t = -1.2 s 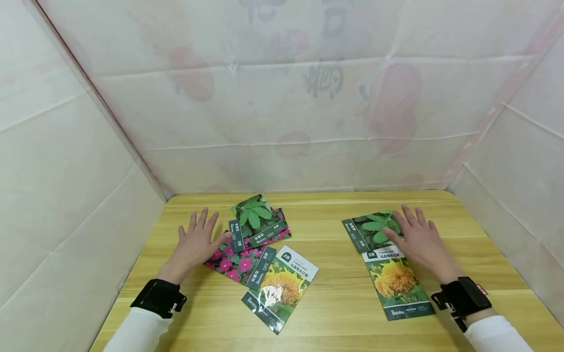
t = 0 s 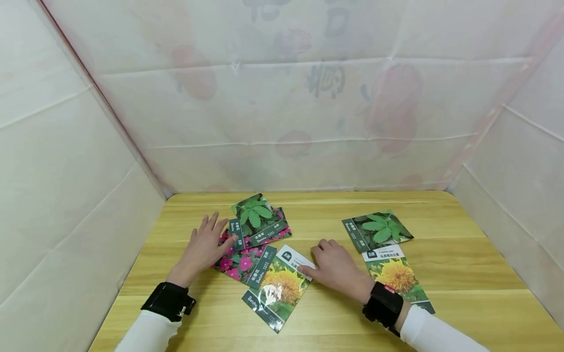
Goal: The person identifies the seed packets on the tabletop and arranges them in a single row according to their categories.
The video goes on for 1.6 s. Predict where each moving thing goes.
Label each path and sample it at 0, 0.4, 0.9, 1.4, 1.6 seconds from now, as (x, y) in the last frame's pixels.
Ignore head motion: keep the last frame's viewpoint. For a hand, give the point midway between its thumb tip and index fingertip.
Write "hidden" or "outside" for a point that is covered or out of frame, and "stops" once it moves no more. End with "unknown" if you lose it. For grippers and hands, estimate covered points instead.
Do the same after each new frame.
yellow sunflower seed packet: (281, 287) (279, 287) (301, 277) (338, 262) (339, 261)
right hand: (304, 267) (299, 275) (312, 263) (337, 243) (331, 240)

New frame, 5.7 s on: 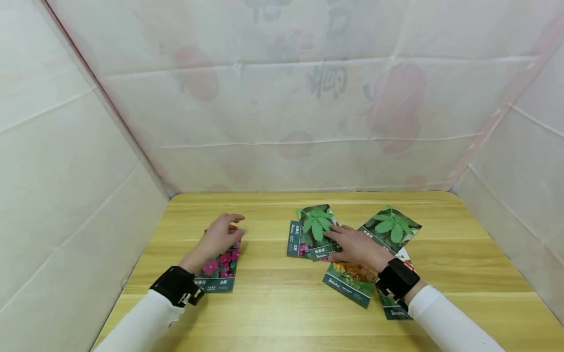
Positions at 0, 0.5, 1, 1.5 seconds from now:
left hand: (239, 228) (279, 240) (284, 237) (285, 237)

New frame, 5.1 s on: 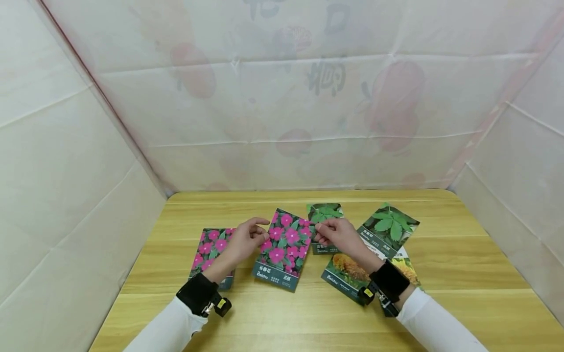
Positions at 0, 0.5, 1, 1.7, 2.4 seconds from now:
pink flower seed packet: (284, 248) (260, 252) (258, 255) stops
left hand: (263, 231) (236, 236) (236, 245) (258, 258) (261, 265)

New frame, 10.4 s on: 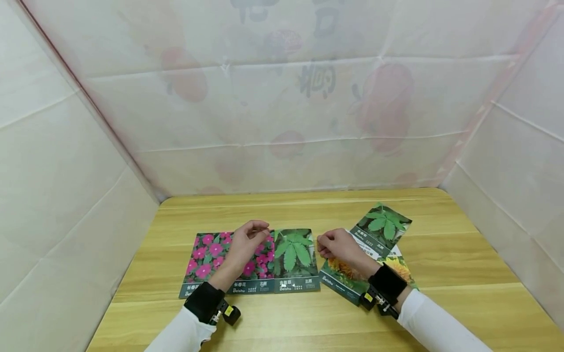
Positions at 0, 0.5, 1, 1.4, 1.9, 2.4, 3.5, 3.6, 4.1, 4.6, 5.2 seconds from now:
green leaf seed packet: (381, 230) (381, 230) (384, 228) (388, 224) (398, 222) (398, 222) (398, 223) (398, 223) (400, 223) (402, 220) (395, 219)
yellow sunflower seed packet: (351, 268) (351, 268) (355, 266) (372, 267) (395, 269) stops
yellow sunflower seed packet: (391, 278) (391, 278) (394, 281) (403, 284) (423, 284) stops
left hand: (263, 231) (262, 230) (258, 230) (256, 230) (250, 229) (246, 227) (232, 232) stops
right hand: (314, 246) (329, 251) (346, 259) (362, 263) (379, 267) (402, 223) (408, 228) (407, 229) (410, 227) (419, 218) (410, 212)

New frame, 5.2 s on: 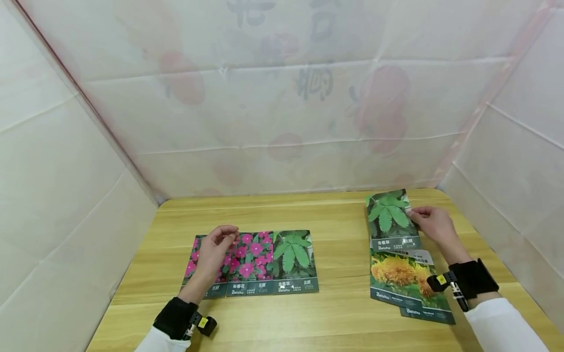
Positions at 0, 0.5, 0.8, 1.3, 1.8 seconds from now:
green leaf seed packet: (393, 220) (379, 228) (373, 233) (360, 243) (344, 254)
right hand: (408, 213) (396, 223) (392, 227) (376, 238) (360, 246)

